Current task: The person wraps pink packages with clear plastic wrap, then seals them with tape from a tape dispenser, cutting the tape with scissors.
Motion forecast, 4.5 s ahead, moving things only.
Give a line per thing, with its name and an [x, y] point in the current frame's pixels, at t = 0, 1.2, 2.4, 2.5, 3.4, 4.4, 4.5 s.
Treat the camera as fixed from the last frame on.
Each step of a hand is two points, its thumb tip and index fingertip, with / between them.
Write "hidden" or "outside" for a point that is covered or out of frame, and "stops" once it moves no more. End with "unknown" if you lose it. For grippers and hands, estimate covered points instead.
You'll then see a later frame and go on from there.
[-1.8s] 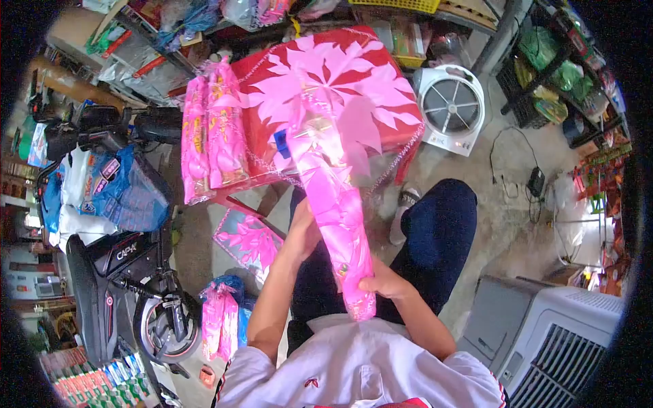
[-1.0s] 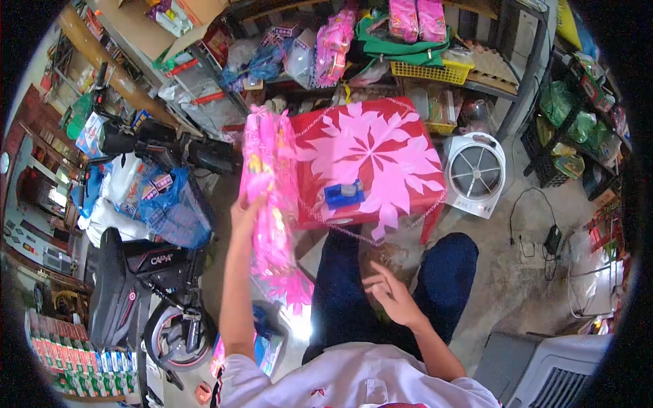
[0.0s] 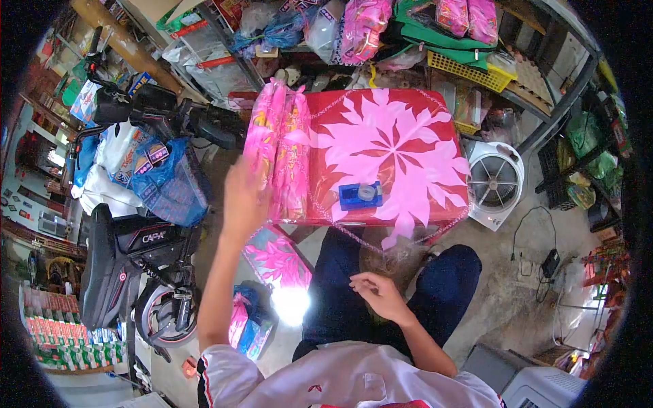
flat long pink package: [452, 12] [452, 12] [457, 7] [461, 10] [428, 184] [422, 192] [423, 193]
left hand: [270, 191]/[262, 163] [385, 66]/[374, 68] [454, 8]/[447, 13] [459, 11]/[453, 15] [415, 222]/[412, 218] [392, 250]/[392, 247] [392, 248]/[390, 244]
right hand: [357, 287]/[352, 280] [388, 192]/[389, 188] [413, 205]/[413, 195] [414, 203]/[416, 196] [435, 180]/[433, 177] [440, 189]/[443, 186] [441, 189]/[443, 184]

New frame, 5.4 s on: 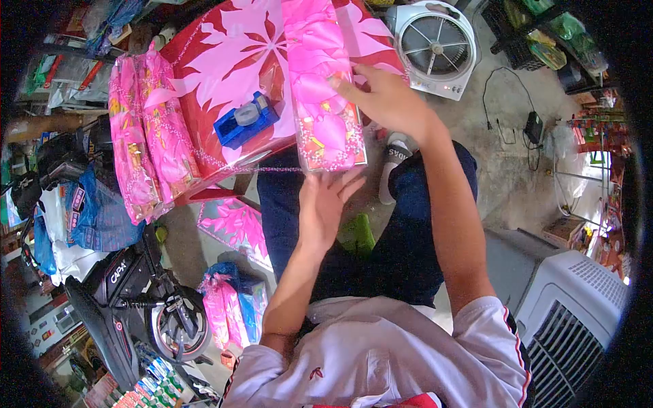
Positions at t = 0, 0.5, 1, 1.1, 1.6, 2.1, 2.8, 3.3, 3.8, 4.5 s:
flat long pink package: [322, 82] [321, 83] [316, 89] [317, 90] [316, 84] [316, 64] [306, 61] [308, 66] [311, 64] [300, 72]
blue tape dispenser: [246, 121] [246, 121] [246, 121] [246, 121] [246, 121] [246, 121] [251, 122] [257, 126] [255, 124] [245, 95]
small clear tape roll: [247, 114] [247, 114] [247, 114] [247, 114] [247, 114] [247, 114] [245, 115] [243, 118] [221, 128] [284, 185]
left hand: [310, 170]/[335, 154] [317, 143]/[318, 134] [292, 157]/[315, 133] [294, 156]/[318, 135] [309, 152]/[307, 137] [332, 180]/[336, 159] [250, 122]/[243, 111] [235, 117]/[242, 115] [200, 130]/[215, 121] [277, 205]/[269, 184]
right hand: [334, 85]/[351, 75] [341, 123]/[345, 86] [363, 150]/[348, 140] [373, 159]/[359, 153] [366, 156]/[352, 150] [355, 121]/[342, 103] [333, 116]/[319, 88] [335, 119]/[321, 92] [332, 108]/[320, 80] [316, 175]/[316, 171]

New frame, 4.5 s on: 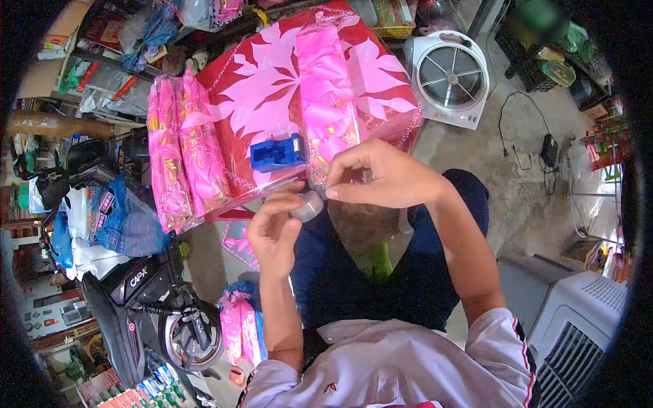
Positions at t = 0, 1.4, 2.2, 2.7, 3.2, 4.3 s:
flat long pink package: [328, 102] [328, 102] [328, 102] [328, 102] [318, 118] [305, 124]
small clear tape roll: [307, 206] [260, 179] [260, 169] [262, 171] [254, 172] [225, 191]
left hand: [300, 221]/[295, 204] [279, 166]/[264, 167] [276, 156]/[267, 139] [277, 160]/[271, 148] [268, 156]/[264, 147] [232, 174]/[231, 168]
right hand: [334, 198]/[335, 195] [374, 161]/[373, 164] [371, 157]/[369, 161] [373, 150]/[370, 155] [363, 141]/[363, 146] [315, 116]/[315, 127]

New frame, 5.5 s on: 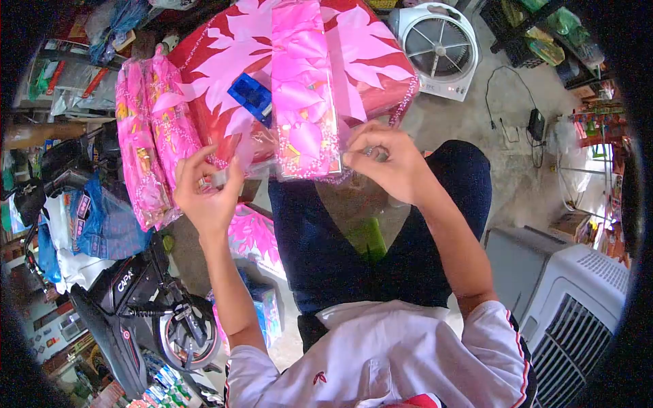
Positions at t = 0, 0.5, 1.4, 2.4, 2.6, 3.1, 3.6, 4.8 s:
flat long pink package: [303, 89] [303, 89] [303, 89] [303, 89] [303, 89] [303, 89] [310, 97] [311, 100]
small clear tape roll: [217, 178] [218, 178] [225, 179] [246, 180] [251, 179] [266, 179] [283, 187] hidden
left hand: [231, 161]/[213, 145] [231, 163]/[215, 147] [237, 163]/[224, 151] [257, 166]/[246, 159] [263, 164]/[252, 158] [277, 169]/[266, 161] [300, 175]/[294, 170] [298, 187]/[288, 171]
right hand: [348, 160]/[351, 159] [346, 161]/[350, 161] [345, 162]/[349, 162] [347, 161]/[351, 163] [346, 154]/[344, 157] [334, 154]/[325, 161] [346, 158]/[342, 171] [316, 193]/[317, 178]

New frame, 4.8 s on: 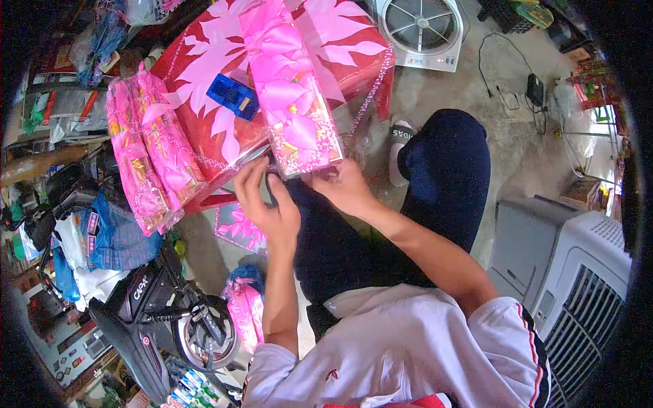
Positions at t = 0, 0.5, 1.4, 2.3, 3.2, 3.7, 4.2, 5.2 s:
flat long pink package: [288, 88] [285, 74] [277, 72] [279, 72] [281, 72] [287, 77] [290, 75] [296, 74]
small clear tape roll: hidden hidden hidden hidden [341, 149] [354, 153] [350, 137] [348, 141]
left hand: [280, 173]/[267, 160] [336, 169]/[350, 139] [327, 165]/[335, 144] [305, 161]/[328, 148] [302, 165]/[346, 130] [313, 163]/[366, 111] [339, 163]/[346, 131] [355, 141]/[340, 140]
right hand: [304, 179]/[304, 164] [314, 176]/[307, 159] [313, 165]/[308, 151] [324, 152]/[320, 147] [340, 150]/[344, 145] [356, 153]/[361, 144] [354, 148]/[354, 128] [317, 150]/[319, 141]

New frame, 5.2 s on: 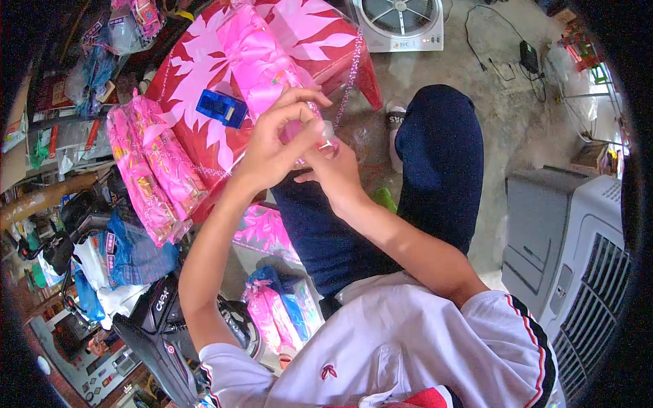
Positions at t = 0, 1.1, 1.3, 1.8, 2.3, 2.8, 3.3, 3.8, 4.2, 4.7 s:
flat long pink package: [267, 79] [285, 72] [281, 71] [278, 79] [273, 78] [275, 77] [269, 79] [264, 84] [264, 89] [270, 88]
small clear tape roll: [324, 133] [318, 178] [318, 181] [297, 191] [253, 161] [244, 153] [236, 157] [235, 166] [242, 162] [248, 163]
left hand: [325, 132]/[313, 133] [228, 129]/[212, 154] [288, 172]/[280, 170] [305, 184]/[304, 179] [276, 139]/[282, 150] [229, 135]/[261, 141] [219, 141]/[253, 154] [220, 149]/[246, 168] [234, 145]/[260, 159] [242, 142]/[268, 140]
right hand: [299, 146]/[302, 138] [329, 118]/[323, 120] [325, 117]/[319, 120] [321, 121]/[317, 121] [312, 127]/[312, 126] [314, 133]/[313, 122] [334, 109]/[312, 117] [315, 107]/[307, 117] [330, 147]/[340, 110] [317, 158]/[323, 145]

